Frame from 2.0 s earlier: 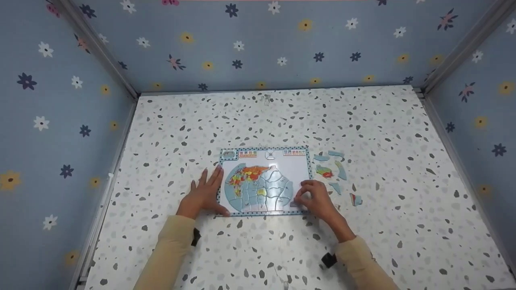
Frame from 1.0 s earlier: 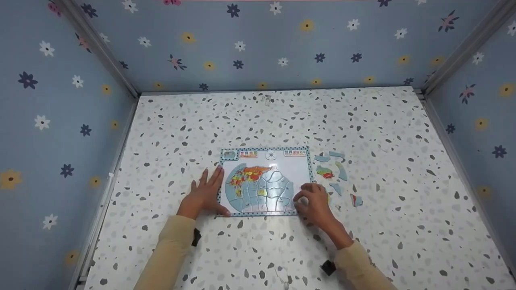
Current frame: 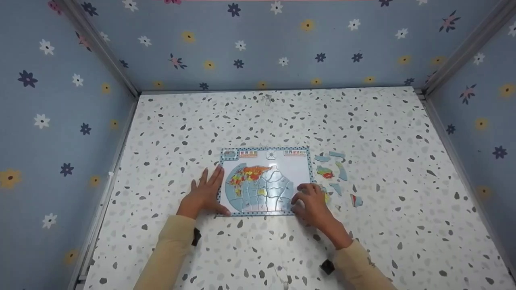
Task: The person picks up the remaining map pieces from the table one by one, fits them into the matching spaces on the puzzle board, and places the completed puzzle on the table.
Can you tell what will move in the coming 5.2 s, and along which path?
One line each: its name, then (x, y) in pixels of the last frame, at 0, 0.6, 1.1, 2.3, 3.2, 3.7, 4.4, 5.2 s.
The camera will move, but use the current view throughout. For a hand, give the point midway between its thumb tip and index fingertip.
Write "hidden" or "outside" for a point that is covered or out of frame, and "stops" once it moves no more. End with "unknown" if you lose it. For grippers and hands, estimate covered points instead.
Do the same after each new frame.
right hand: (286, 202) (293, 198) (293, 197) (286, 202) (288, 202) (292, 200) (291, 201) (306, 197)

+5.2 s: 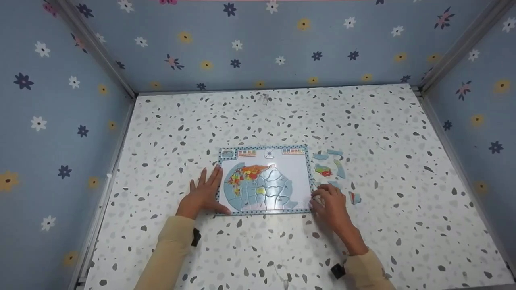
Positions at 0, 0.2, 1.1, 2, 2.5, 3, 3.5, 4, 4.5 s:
blue puzzle piece with red patch: (355, 197) (355, 197) (355, 196) (353, 193) (345, 188) (332, 186) (323, 185) (310, 188) (300, 193)
right hand: (305, 195) (313, 193) (350, 194) (345, 191) (336, 185) (324, 183) (314, 183) (302, 184) (293, 190)

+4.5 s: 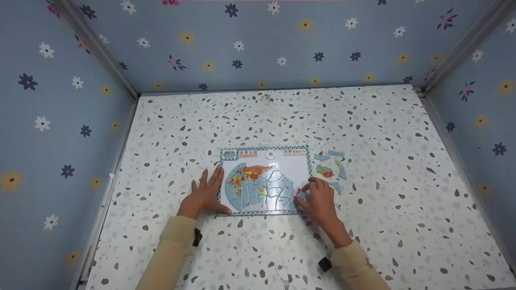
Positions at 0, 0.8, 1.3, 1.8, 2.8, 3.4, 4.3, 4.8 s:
right hand: (294, 191) (291, 193) (294, 192) (293, 191) (290, 191) (300, 186) (320, 192) (320, 192)

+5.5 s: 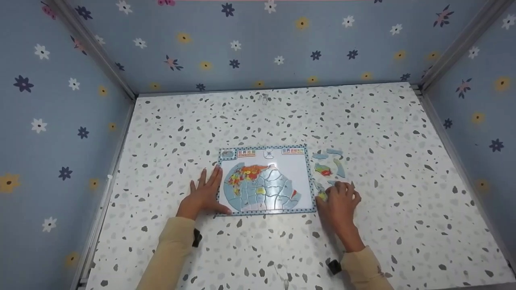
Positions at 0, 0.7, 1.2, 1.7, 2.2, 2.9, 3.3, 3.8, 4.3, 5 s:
long blue puzzle piece with yellow-green patch: (321, 193) (321, 193) (322, 190) (313, 185) (305, 182) (297, 181) stops
right hand: (317, 192) (317, 191) (318, 188) (310, 184) (301, 181) (294, 180) stops

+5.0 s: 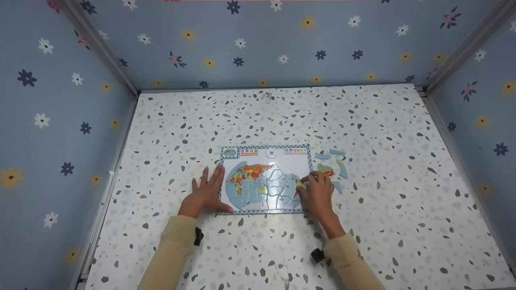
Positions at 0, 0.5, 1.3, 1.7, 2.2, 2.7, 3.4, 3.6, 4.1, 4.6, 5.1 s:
short curved light blue puzzle piece: (338, 186) (338, 186) (338, 186) (338, 186) (338, 186) (338, 186) (337, 185) (337, 185) (337, 185) (333, 185) (329, 181)
right hand: (294, 180) (298, 180) (299, 179) (305, 177) (315, 178) (326, 178) (332, 179) (331, 179) (331, 179) (331, 178) (328, 172)

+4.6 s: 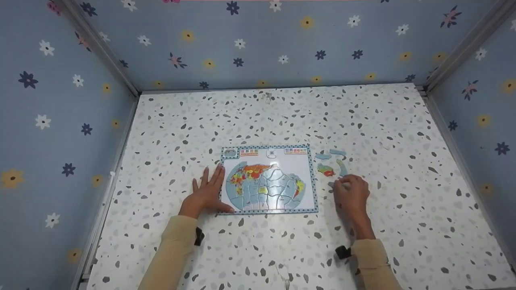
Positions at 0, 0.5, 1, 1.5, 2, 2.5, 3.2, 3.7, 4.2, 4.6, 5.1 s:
short curved light blue puzzle piece: (333, 184) (329, 180) (320, 177) (308, 175) (302, 175) stops
right hand: (331, 178) (328, 172) (318, 169) (307, 166) (301, 167) (298, 167) (298, 168) (297, 169) (297, 169) (297, 170) (306, 170)

